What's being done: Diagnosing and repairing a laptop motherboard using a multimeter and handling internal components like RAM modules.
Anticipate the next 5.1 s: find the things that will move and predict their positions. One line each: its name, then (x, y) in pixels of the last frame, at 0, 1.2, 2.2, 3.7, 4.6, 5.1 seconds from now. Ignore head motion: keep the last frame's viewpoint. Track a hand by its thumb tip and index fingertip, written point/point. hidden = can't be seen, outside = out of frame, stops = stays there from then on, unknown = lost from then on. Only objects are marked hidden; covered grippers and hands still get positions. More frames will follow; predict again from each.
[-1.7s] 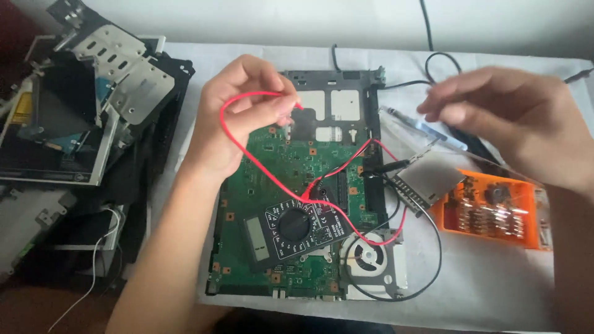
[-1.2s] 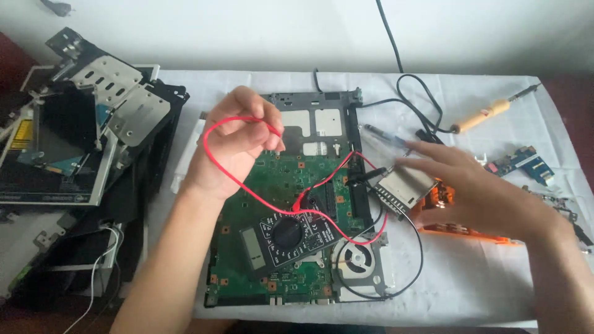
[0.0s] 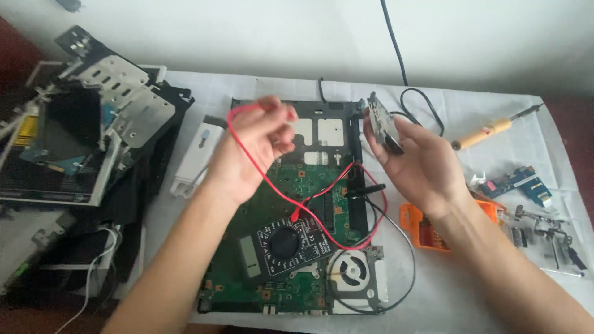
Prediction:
silver metal card reader module: (384, 124) (358, 148) (360, 147) (358, 151) stops
red multimeter test lead: (265, 176) (287, 198) (293, 198) (291, 199) (292, 205) (292, 205)
left hand: (290, 112)/(283, 108) (325, 150)/(324, 139) (323, 150)/(328, 141) (328, 153)/(332, 143) (326, 154)/(330, 146) (326, 157)/(329, 148)
right hand: (403, 109)/(381, 114) (357, 158)/(350, 139) (358, 159)/(352, 137) (358, 162)/(357, 145) (360, 162)/(354, 144) (359, 166)/(352, 144)

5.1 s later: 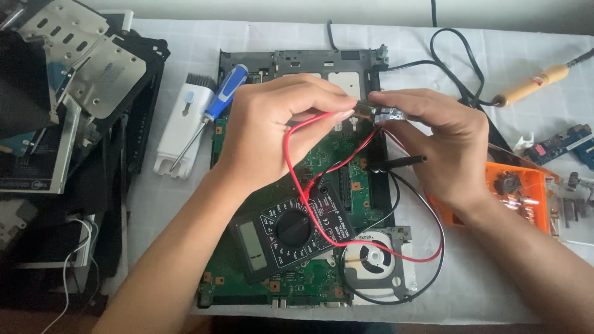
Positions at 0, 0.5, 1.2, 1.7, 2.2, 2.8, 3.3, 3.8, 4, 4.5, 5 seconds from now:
left hand: (343, 118)/(348, 104) (351, 124)/(354, 106) (353, 125)/(356, 108) (352, 125)/(355, 110) (348, 127)/(356, 109) (345, 127)/(356, 108) (343, 126)/(355, 105) (342, 126)/(354, 104) (345, 124)/(355, 105) (345, 125)/(359, 105) (342, 117)/(350, 100)

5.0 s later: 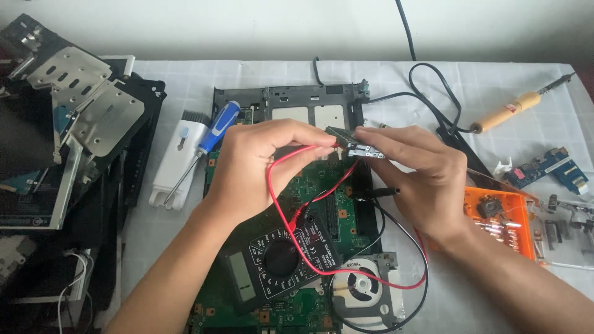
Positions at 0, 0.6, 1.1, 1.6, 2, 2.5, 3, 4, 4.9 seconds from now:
silver metal card reader module: (355, 144) (374, 132) (372, 138) (371, 141) (368, 141) (367, 143) (365, 142) (358, 143) (362, 140)
red multimeter test lead: (281, 215) (273, 207) (273, 208) (275, 209) (277, 208) (278, 211) (280, 216) (282, 233) (280, 215)
left hand: (323, 155)/(328, 141) (318, 141)/(320, 130) (322, 146)/(325, 132) (324, 149)/(327, 134) (322, 146)/(326, 133) (325, 149)/(325, 135) (329, 150)/(330, 136) (334, 165)/(340, 150) (326, 152)/(329, 144)
right hand: (370, 170)/(361, 131) (377, 148)/(384, 122) (376, 152)/(385, 131) (376, 153)/(382, 137) (378, 153)/(380, 139) (384, 160)/(374, 138) (374, 157)/(368, 131) (373, 162)/(364, 138) (374, 157)/(370, 132)

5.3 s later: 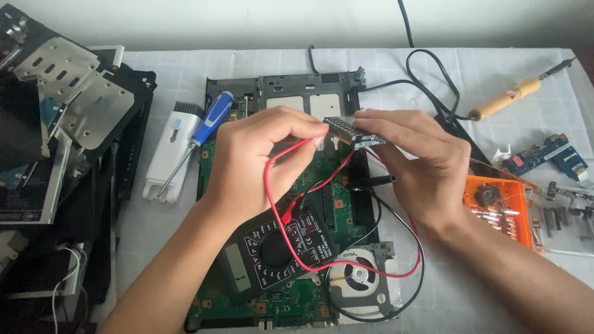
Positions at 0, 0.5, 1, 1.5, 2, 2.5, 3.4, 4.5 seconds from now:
silver metal card reader module: (354, 133) (354, 131) (354, 133) (379, 104) (403, 73) (375, 103) (304, 60) (312, 103)
red multimeter test lead: (277, 214) (276, 213) (274, 218) (246, 187) (263, 183) (273, 196) (244, 172) (293, 204)
left hand: (318, 142)/(321, 134) (327, 151)/(332, 142) (330, 152)/(334, 142) (274, 90)/(274, 80) (286, 94)/(288, 82) (321, 119)/(329, 109) (241, 60)/(250, 53) (296, 154)/(300, 141)
right hand: (370, 149)/(360, 122) (366, 149)/(360, 119) (366, 150)/(357, 120) (382, 124)/(392, 82) (430, 80)/(416, 73) (411, 101)/(398, 102) (314, 63)/(328, 51) (392, 150)/(385, 133)

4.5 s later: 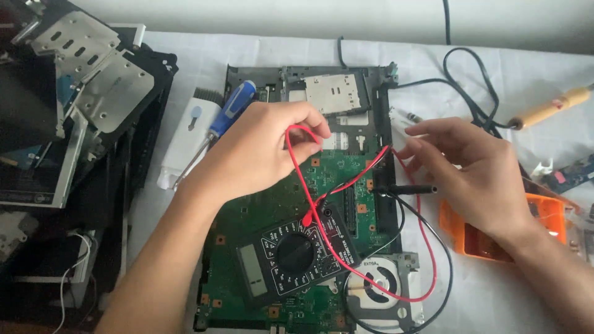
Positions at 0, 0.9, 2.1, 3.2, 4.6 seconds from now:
red multimeter test lead: (310, 201) (314, 210) (310, 211) (301, 218) (300, 223)
left hand: (317, 149)/(322, 136) (322, 154)/(330, 142) (318, 170)/(326, 152) (316, 175)/(324, 161) (313, 179)/(330, 163)
right hand: (418, 150)/(411, 132) (414, 153)/(406, 134) (412, 153)/(405, 137) (411, 156)/(402, 141) (408, 156)/(402, 146)

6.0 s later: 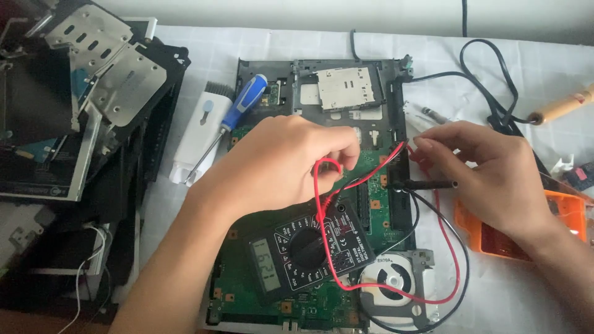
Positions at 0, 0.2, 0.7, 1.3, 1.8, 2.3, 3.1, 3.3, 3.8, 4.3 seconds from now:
left hand: (331, 178)/(338, 168) (329, 178)/(341, 162) (333, 177)/(349, 153) (331, 179)/(352, 155) (331, 182)/(354, 157) (335, 178)/(352, 152) (333, 176)/(350, 155) (335, 173)/(349, 152) (335, 170)/(346, 153) (335, 167)/(342, 153)

